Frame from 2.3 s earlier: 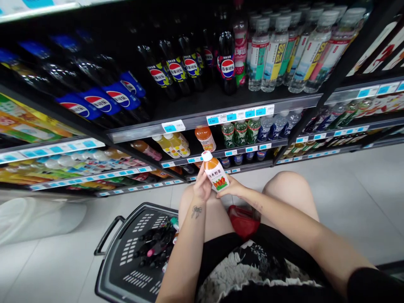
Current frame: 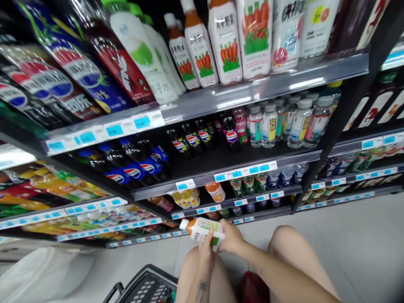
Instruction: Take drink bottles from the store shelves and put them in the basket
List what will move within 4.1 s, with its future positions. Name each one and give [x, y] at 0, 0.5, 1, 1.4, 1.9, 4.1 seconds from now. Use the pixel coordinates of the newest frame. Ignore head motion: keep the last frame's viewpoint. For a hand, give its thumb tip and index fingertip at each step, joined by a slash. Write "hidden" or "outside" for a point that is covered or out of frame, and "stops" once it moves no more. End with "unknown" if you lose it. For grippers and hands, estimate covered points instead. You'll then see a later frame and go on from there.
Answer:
orange carrot juice bottle with white cap: [204, 231] [191, 233] outside [190, 36] [177, 51] hidden
right hand: [219, 253]/[219, 229] [217, 240]/[217, 210] [226, 274]/[220, 243] [230, 269]/[224, 241] [234, 266]/[224, 243] [233, 292]/[211, 266]

